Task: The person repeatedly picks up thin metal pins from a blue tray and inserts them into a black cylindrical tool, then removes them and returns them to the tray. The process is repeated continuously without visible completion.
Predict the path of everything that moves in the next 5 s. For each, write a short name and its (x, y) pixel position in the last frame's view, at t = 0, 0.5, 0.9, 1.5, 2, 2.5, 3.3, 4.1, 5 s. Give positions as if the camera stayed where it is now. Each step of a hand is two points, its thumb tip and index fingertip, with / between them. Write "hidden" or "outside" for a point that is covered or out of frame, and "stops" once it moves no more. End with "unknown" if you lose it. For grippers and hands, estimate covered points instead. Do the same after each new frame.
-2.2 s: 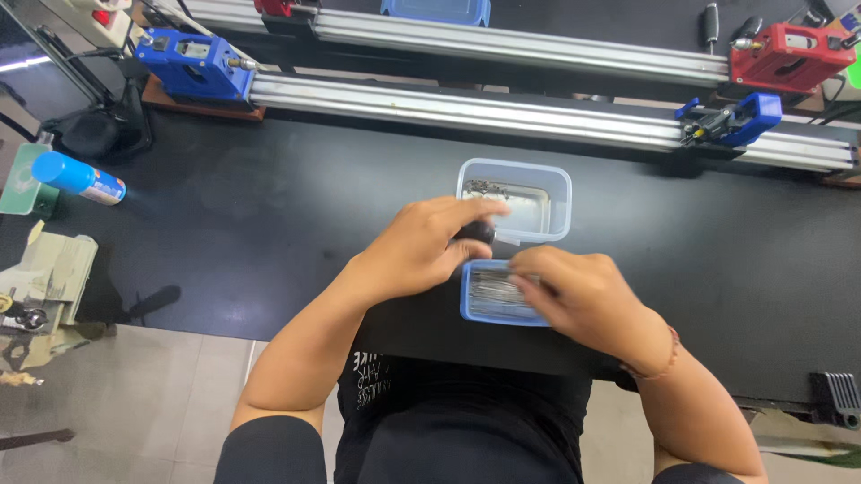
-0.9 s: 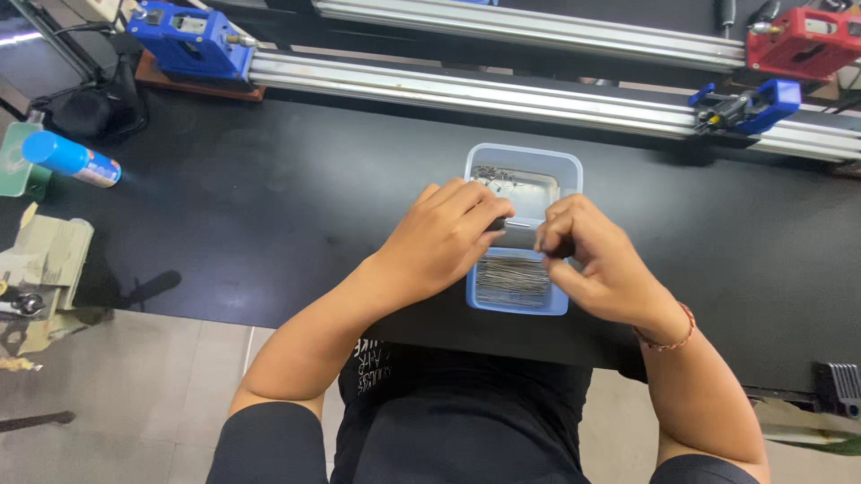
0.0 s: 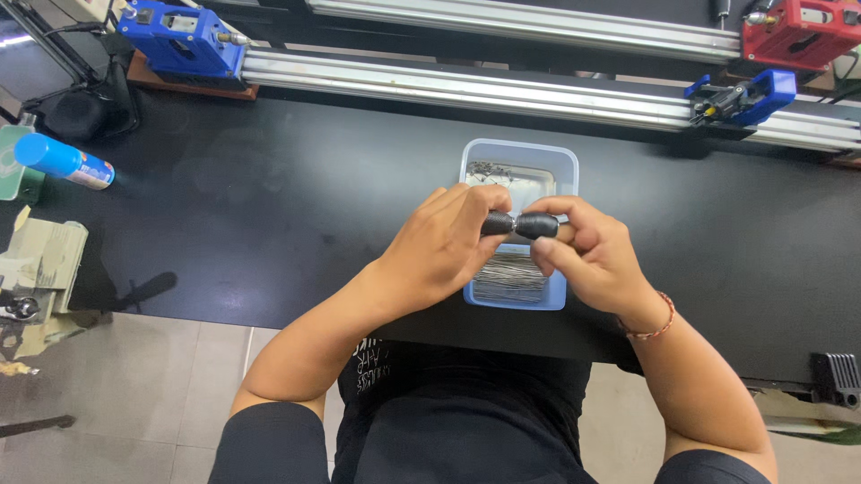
black handle tool with thin metal shaft: (496, 223) (505, 229) (491, 218) (489, 217) (490, 218) (486, 214) (480, 206) (491, 253) (496, 226)
black rounded cylindrical tool with metal socket: (537, 225) (539, 229) (534, 227) (536, 227) (539, 231) (576, 223) hidden hidden (530, 229)
thin metal pin: hidden hidden hidden hidden hidden hidden hidden (520, 257) (508, 226)
left hand: (501, 236)/(509, 207) (502, 225)/(523, 210) (503, 226)/(526, 208) (504, 230)/(528, 209) (504, 232)/(525, 214) (476, 210)/(509, 151) (498, 224)/(512, 172) (511, 273)/(522, 253) (494, 230)/(512, 208)
right hand: (538, 244)/(527, 212) (532, 247)/(544, 204) (562, 203)/(527, 224) (538, 245)/(549, 216) (537, 232)/(539, 214) (551, 226)/(569, 222) (529, 274)/(533, 279) (549, 236)/(532, 248) (543, 234)/(542, 218)

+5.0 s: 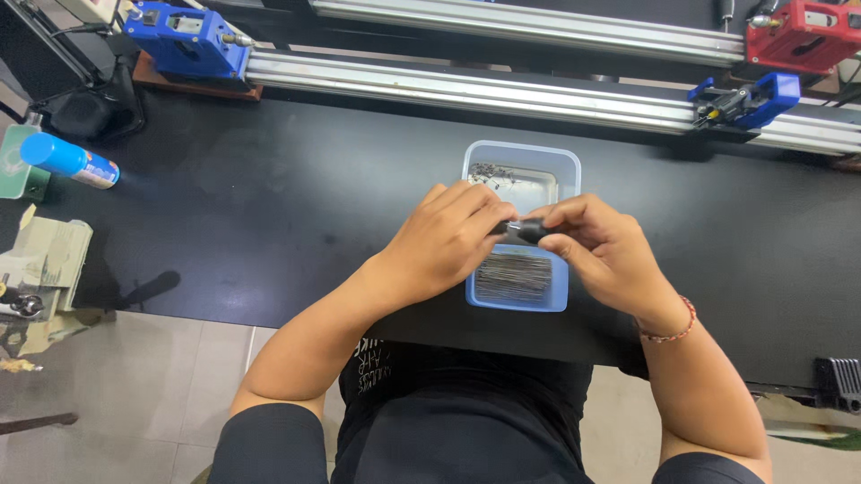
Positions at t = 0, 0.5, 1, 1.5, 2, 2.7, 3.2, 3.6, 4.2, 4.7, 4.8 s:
black handle tool with thin metal shaft: (498, 227) (497, 228) (490, 220) (490, 221) (491, 221) (489, 221) (483, 199) (477, 182) (490, 220) (493, 256) (493, 253)
black rounded cylindrical tool with metal socket: (531, 230) (534, 228) (535, 227) (540, 234) (544, 235) (540, 234) (578, 224) (579, 238) (580, 259) (584, 248) (585, 246)
thin metal pin: (510, 227) (512, 226) (518, 245) (521, 246) (521, 249) hidden hidden hidden hidden hidden hidden
left hand: (495, 231)/(513, 209) (499, 234)/(519, 209) (501, 227)/(522, 211) (507, 230)/(532, 211) (510, 232)/(538, 215) (508, 234)/(527, 220) (477, 201)/(511, 155) (488, 198)/(497, 154) (504, 235)/(519, 199) (515, 290)/(524, 258) (515, 283)/(523, 256)
right hand: (545, 235)/(544, 219) (554, 236)/(532, 238) (564, 204)/(544, 258) (553, 205)/(544, 282) (566, 203)/(554, 280) (529, 253)/(543, 221) (557, 228)/(577, 220) (520, 278)/(524, 280) (540, 263)/(537, 264) (558, 249)/(536, 254) (557, 241)/(535, 248)

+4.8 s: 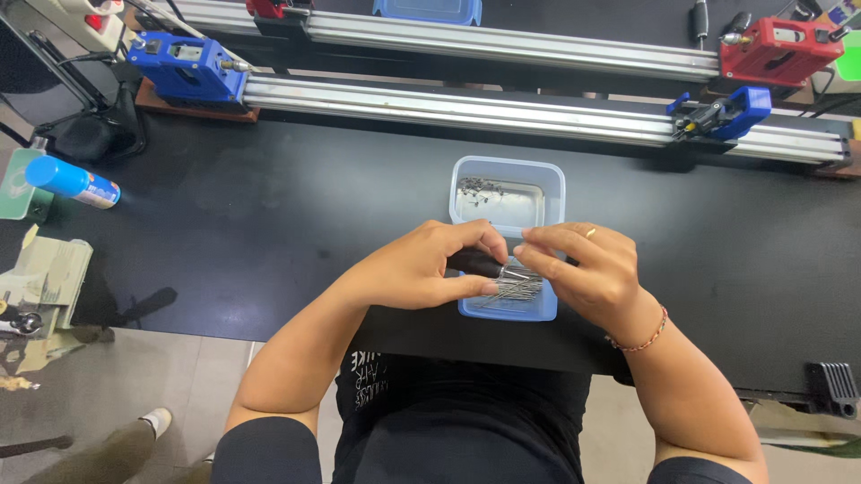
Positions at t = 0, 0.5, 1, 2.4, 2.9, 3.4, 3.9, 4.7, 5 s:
black handle tool with thin metal shaft: (475, 262) (482, 241) (479, 231) (490, 240) (488, 237) (487, 239) (473, 232) (471, 224) (471, 221)
black rounded cylindrical tool with metal socket: (566, 254) (570, 242) (531, 231) (528, 244) (526, 241) (525, 243) (522, 244) hidden hidden
thin metal pin: (504, 268) hidden hidden (506, 240) (505, 240) (502, 242) hidden hidden hidden
left hand: (497, 291)/(504, 264) (492, 256)/(506, 238) (482, 235)/(494, 214) (489, 230)/(511, 189) (482, 229)/(513, 194) (495, 239)/(513, 198) (489, 242)/(508, 229) (447, 188)/(479, 169) (485, 239)/(499, 189)
right hand: (539, 250)/(517, 257) (542, 236)/(547, 208) (536, 240)/(537, 227) (525, 235)/(524, 255) (521, 248)/(524, 231) (521, 250)/(525, 227) (511, 269)/(523, 230) (493, 280)/(501, 281) (511, 285)/(516, 288)

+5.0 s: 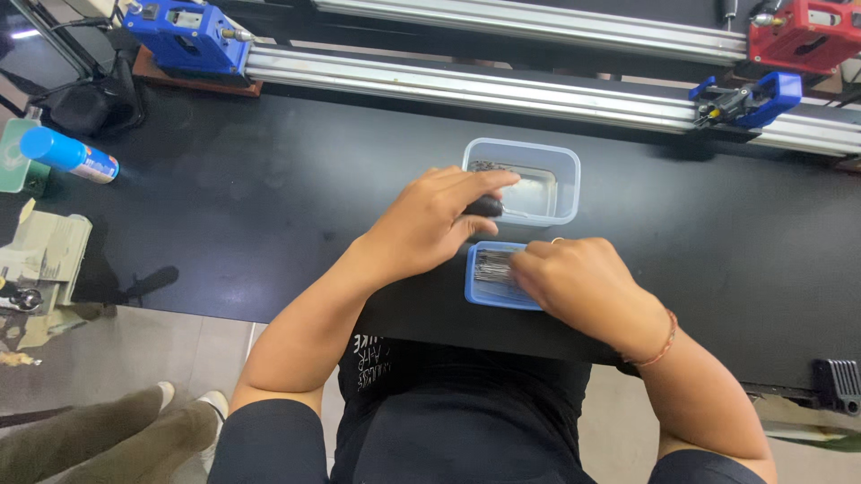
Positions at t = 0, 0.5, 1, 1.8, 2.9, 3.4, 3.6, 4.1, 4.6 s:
black handle tool with thin metal shaft: (483, 206) (486, 245) (493, 245) (492, 217) stops
black rounded cylindrical tool with metal socket: hidden (595, 256) (575, 241) (547, 219) (541, 224) (545, 232) (537, 227) (531, 226) (539, 227)
thin metal pin: hidden hidden (520, 250) hidden (519, 251) (519, 256) (514, 230) hidden hidden
left hand: (497, 224)/(515, 173) (502, 256)/(520, 226) (513, 266)/(520, 242) (494, 223)/(507, 200) (508, 224)/(534, 204) (512, 230)/(540, 208) (506, 229)/(523, 209) (502, 230)/(516, 213) (507, 229)/(526, 211)
right hand: (520, 272)/(526, 275) (541, 256)/(543, 260) (543, 235)/(524, 241) (552, 225)/(554, 190) (565, 198)/(544, 279) (570, 195)/(571, 272) (532, 251)/(544, 207) (528, 253)/(545, 209) (535, 238)/(540, 211)

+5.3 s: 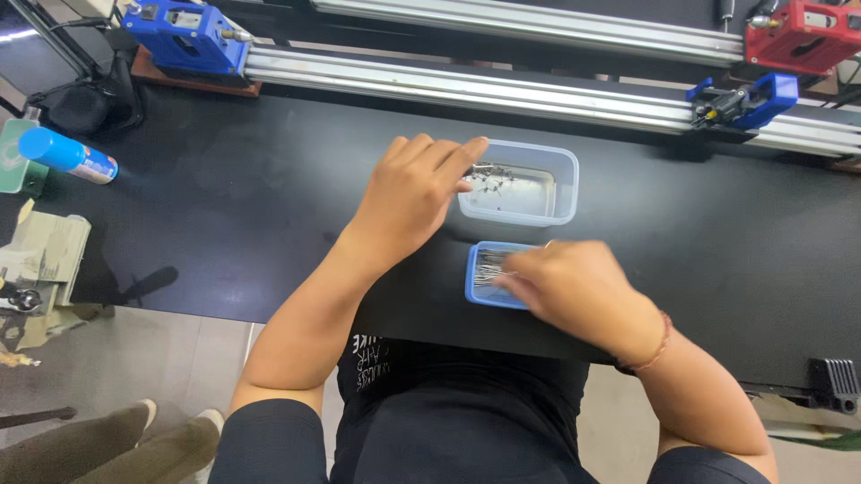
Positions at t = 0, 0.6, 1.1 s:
black handle tool with thin metal shaft: (467, 171) (479, 213) (492, 259)
left hand: (463, 181)/(484, 142) (491, 212)/(508, 192) (519, 283)/(527, 262)
right hand: (506, 266)/(510, 268) (531, 269)/(539, 279) (545, 248)/(530, 258)

